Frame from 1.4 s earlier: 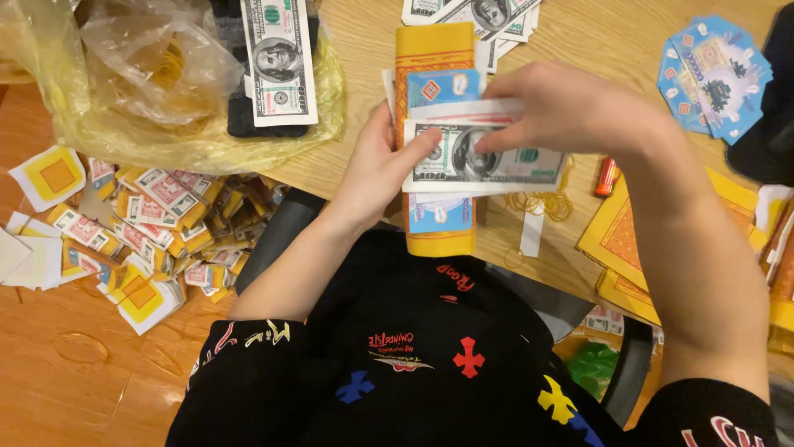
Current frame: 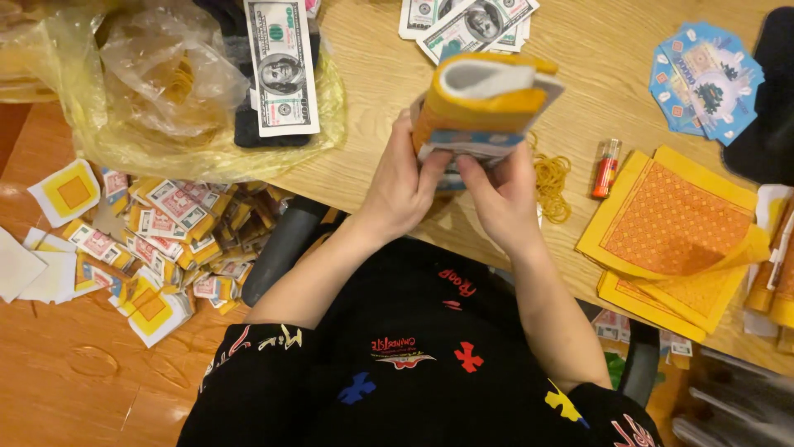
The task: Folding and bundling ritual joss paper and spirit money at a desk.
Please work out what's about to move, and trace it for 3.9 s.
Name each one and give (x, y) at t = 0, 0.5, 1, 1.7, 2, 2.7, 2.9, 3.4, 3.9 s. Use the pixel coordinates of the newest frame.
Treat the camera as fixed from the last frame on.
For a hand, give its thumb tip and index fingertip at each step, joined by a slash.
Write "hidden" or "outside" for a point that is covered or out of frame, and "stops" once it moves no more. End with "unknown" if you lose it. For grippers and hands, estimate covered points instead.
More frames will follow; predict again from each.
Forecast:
yellow joss paper bundle with spirit money: (471, 124) (485, 123) (509, 154) (425, 145) (503, 170) (513, 167) (515, 146) (580, 120) (560, 152)
yellow rubber band: hidden hidden hidden (550, 176) (543, 155) (600, 158) (618, 158) (601, 155) hidden
left hand: (445, 146)/(434, 113) (459, 130)/(448, 101) (491, 165)/(495, 137) (417, 143)/(442, 125) (485, 168)/(508, 148) (499, 166)/(512, 144) (501, 159)/(505, 119) (598, 171)/(584, 156) (582, 200)/(638, 142)
right hand: (467, 154)/(477, 123) (470, 138)/(481, 113) (527, 84)/(529, 79) (557, 179)/(560, 174) (533, 167)/(543, 154) (587, 192)/(567, 188) (597, 165)/(588, 139) (596, 160)/(600, 158) (600, 171)/(601, 156)

